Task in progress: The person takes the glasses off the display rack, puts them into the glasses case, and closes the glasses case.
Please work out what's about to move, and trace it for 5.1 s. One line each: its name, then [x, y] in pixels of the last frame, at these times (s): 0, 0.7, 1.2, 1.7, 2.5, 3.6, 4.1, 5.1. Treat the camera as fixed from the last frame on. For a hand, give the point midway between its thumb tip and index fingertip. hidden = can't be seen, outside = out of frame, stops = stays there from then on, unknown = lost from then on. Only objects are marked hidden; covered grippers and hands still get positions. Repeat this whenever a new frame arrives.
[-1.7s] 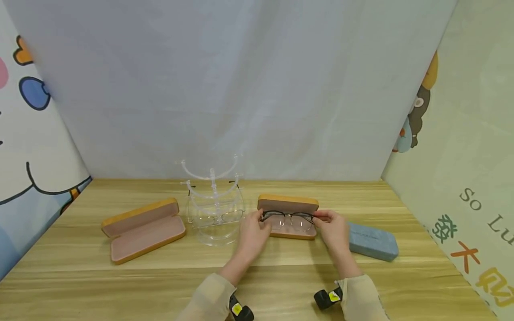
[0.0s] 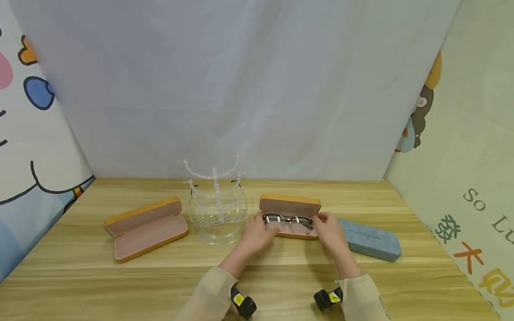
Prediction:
left hand: [266, 215] [265, 206] [265, 204] [263, 203] [262, 206] [262, 214] [258, 213] [200, 210]
right hand: [309, 212] [308, 204] [308, 206] [309, 209] [308, 211] [307, 218] [298, 212] [249, 208]

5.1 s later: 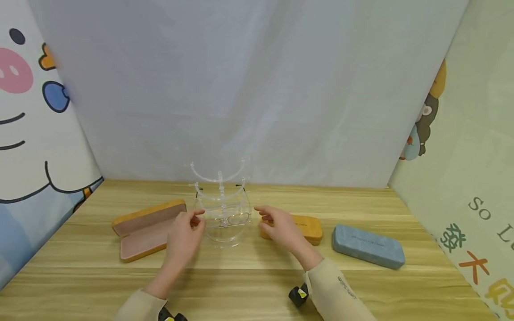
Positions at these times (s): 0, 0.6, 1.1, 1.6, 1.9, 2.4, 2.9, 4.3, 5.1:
thin metal-framed glasses: [224, 217] [224, 217] [224, 217] [227, 215] [231, 213] [240, 211] [250, 208] [267, 198] [265, 200]
left hand: [205, 213] [204, 215] [200, 217] [204, 216] [207, 216] [213, 214] [221, 213] [234, 197] [234, 197]
right hand: [253, 212] [244, 208] [245, 209] [249, 207] [255, 205] [264, 203] [274, 197] [295, 194] [292, 196]

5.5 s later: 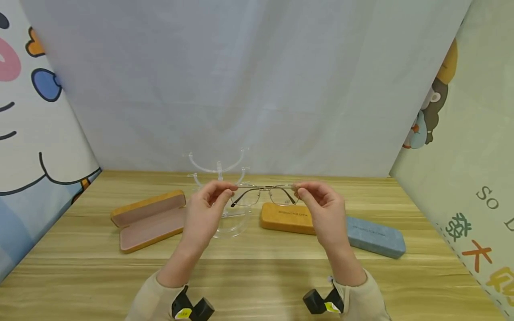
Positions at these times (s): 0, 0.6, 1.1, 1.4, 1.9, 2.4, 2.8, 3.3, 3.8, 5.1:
thin metal-framed glasses: [264, 191] [247, 196] [218, 205] [202, 210] [180, 218] [164, 221] [157, 222] [156, 223] [156, 225] [156, 229]
left hand: [233, 187] [217, 192] [190, 199] [176, 205] [155, 214] [142, 216] [135, 218] [131, 222] [130, 226] unknown
right hand: [291, 186] [275, 192] [247, 198] [233, 203] [212, 207] [196, 207] [187, 207] [186, 207] [183, 209] [181, 199]

